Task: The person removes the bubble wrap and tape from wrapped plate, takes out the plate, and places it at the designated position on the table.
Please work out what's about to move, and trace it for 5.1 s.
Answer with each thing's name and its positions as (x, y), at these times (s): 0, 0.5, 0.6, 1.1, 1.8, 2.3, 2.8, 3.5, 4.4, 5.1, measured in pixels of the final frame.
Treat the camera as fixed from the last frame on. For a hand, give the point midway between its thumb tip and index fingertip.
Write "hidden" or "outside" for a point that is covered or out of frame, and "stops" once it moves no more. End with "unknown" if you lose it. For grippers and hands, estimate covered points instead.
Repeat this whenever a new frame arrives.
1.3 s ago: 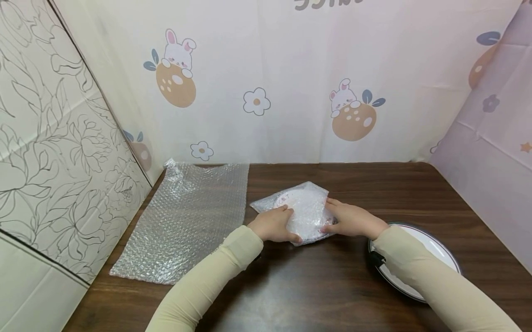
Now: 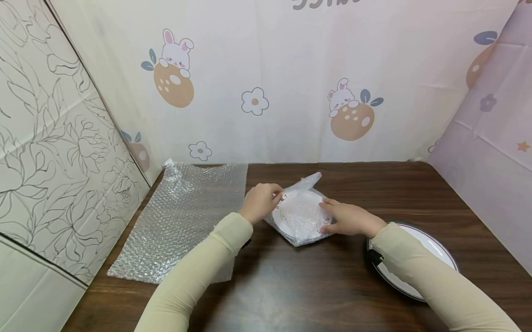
left hand: (291, 194) (281, 180) (279, 178) (267, 173) (263, 171) (276, 173) (301, 202) (305, 223) (305, 227) (305, 228)

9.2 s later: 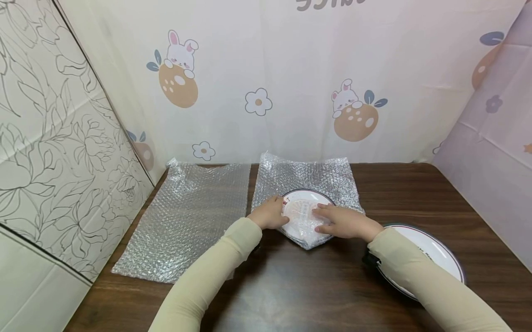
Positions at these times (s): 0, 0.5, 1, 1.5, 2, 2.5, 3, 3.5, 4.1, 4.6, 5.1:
right hand: (322, 221) (322, 220) (319, 204) (323, 190) (337, 190) (361, 199) (372, 213) unknown

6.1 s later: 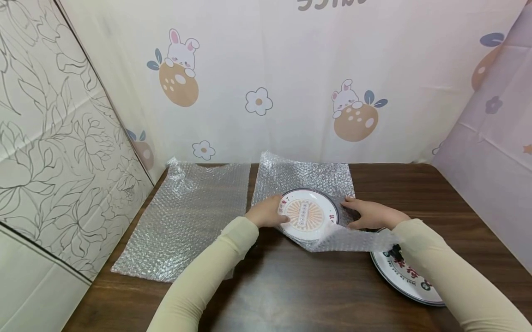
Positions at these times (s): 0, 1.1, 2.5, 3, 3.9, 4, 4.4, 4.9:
clear bubble wrap sheet: (310, 209) (311, 213) (311, 220) stops
left hand: (294, 207) (290, 203) (271, 240) (275, 260) (283, 219) (283, 219) (284, 229) unknown

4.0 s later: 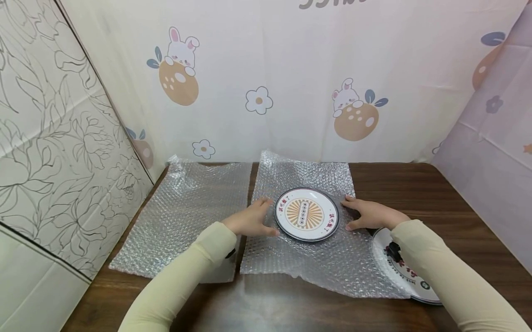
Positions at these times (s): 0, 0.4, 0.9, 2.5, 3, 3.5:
white plate with orange sunburst pattern: (307, 214) (307, 214) (307, 214) (307, 214) (307, 212) (319, 201)

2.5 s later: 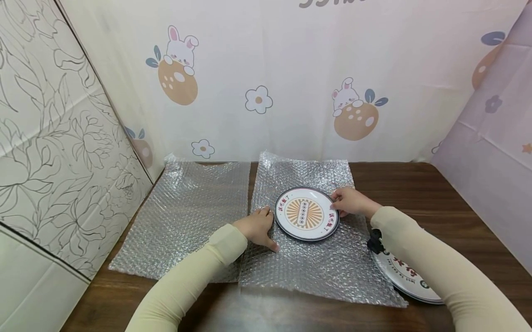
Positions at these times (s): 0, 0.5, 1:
white plate with orange sunburst pattern: (307, 213) (307, 212) (319, 200)
right hand: (340, 206) (340, 200) (355, 190)

